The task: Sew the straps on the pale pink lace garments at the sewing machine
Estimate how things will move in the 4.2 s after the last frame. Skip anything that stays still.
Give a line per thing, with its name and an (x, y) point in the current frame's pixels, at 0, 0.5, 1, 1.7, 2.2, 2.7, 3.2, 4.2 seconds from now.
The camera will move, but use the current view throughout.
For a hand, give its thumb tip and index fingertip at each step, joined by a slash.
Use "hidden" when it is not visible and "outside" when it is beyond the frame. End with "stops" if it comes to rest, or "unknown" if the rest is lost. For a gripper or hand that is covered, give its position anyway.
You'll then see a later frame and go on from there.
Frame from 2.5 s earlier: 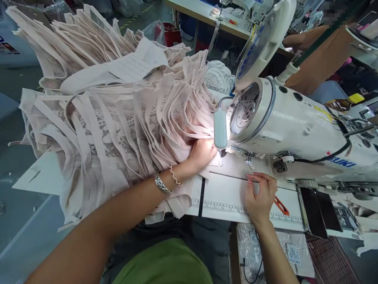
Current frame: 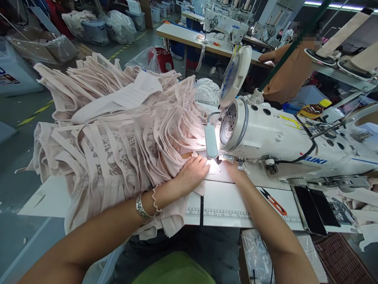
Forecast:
pale pink lace garment: (175, 208) (173, 214) (173, 216) (173, 216) (173, 215) (173, 216) (173, 216) (171, 208)
left hand: (203, 168)/(205, 169) (203, 178)/(205, 179) (203, 177)/(208, 177) (204, 177)/(208, 178) (202, 177)/(208, 178) (201, 177)/(207, 179) (200, 178)/(208, 178) (200, 168)/(201, 172)

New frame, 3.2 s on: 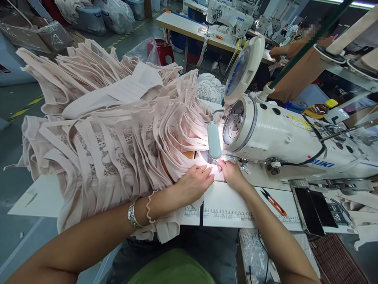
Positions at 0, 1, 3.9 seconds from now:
pale pink lace garment: (172, 216) (171, 208) (171, 214)
left hand: (201, 178)/(209, 178) (201, 167)/(202, 172) (207, 170)/(209, 167)
right hand: (220, 160)/(218, 170) (216, 170)/(214, 175) unknown

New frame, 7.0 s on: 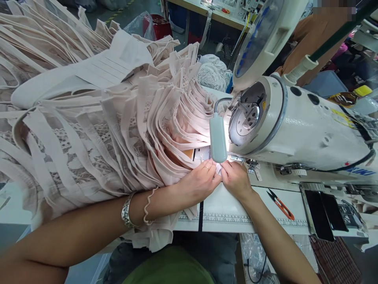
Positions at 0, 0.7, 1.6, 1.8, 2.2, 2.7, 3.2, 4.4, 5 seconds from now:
right hand: (226, 164)/(219, 166) (226, 166)/(213, 159) (226, 163)/(221, 169) (221, 156)/(221, 161) (222, 157)/(220, 162) (224, 157)/(222, 163) (224, 162)/(216, 159) (228, 167)/(214, 160) (226, 165)/(214, 160)

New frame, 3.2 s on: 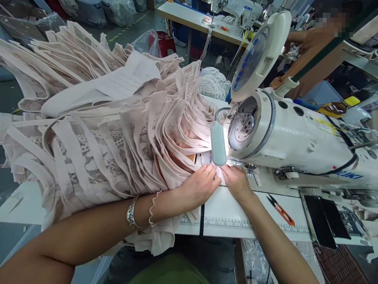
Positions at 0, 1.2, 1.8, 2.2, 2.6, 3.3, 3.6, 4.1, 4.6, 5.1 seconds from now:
pale pink lace garment: (169, 223) (169, 222) (169, 221) (169, 218) (169, 219) (169, 220) (169, 220) (170, 218) (171, 211) (169, 201)
left hand: (214, 181)/(215, 176) (213, 180)/(215, 174) (210, 176)/(214, 174) (211, 176)/(214, 173) (211, 176)/(214, 173) (212, 178)/(215, 174) (213, 177)/(215, 172) (213, 177)/(215, 171) (207, 169)/(206, 174) (207, 164)/(209, 168)

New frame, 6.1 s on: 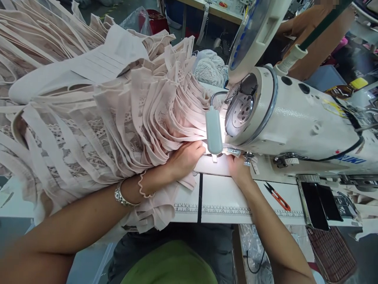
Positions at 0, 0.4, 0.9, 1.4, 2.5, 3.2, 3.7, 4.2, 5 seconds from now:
orange thread snips: (278, 197) (278, 197) (278, 197) hidden (223, 157) (227, 159) (225, 158) stops
pale pink lace garment: (167, 194) (167, 194) (167, 196) (167, 197) (170, 194) (170, 195) (170, 200) (175, 197) (176, 195)
left hand: (203, 150)/(201, 157) (206, 158)/(208, 159) (206, 157)/(207, 159) (212, 166)/(215, 168) (213, 155)/(213, 159) unknown

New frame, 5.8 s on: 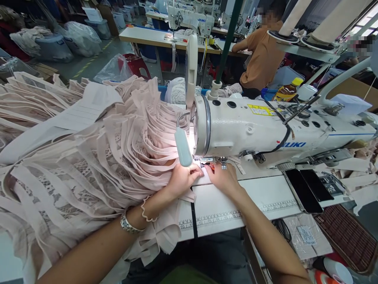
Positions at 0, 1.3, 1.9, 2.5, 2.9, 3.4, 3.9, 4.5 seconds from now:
orange thread snips: (211, 167) (209, 166) (254, 182) (248, 180) stops
pale pink lace garment: (169, 214) (170, 214) (168, 206) (164, 211) (168, 190) (163, 218) stops
left hand: (200, 172)/(202, 176) (200, 171)/(200, 176) (219, 275)/(208, 242) (185, 167)/(185, 173) (200, 239)/(178, 242) (187, 175)/(188, 182) (187, 174)/(192, 176) (182, 172)/(186, 176)
right hand: (208, 165)/(210, 168) (205, 163)/(207, 168) (228, 175)/(226, 168) (201, 171)/(197, 165) (202, 170)/(197, 165) (202, 206)/(208, 204) (196, 198)/(194, 194) (214, 267)/(212, 268)

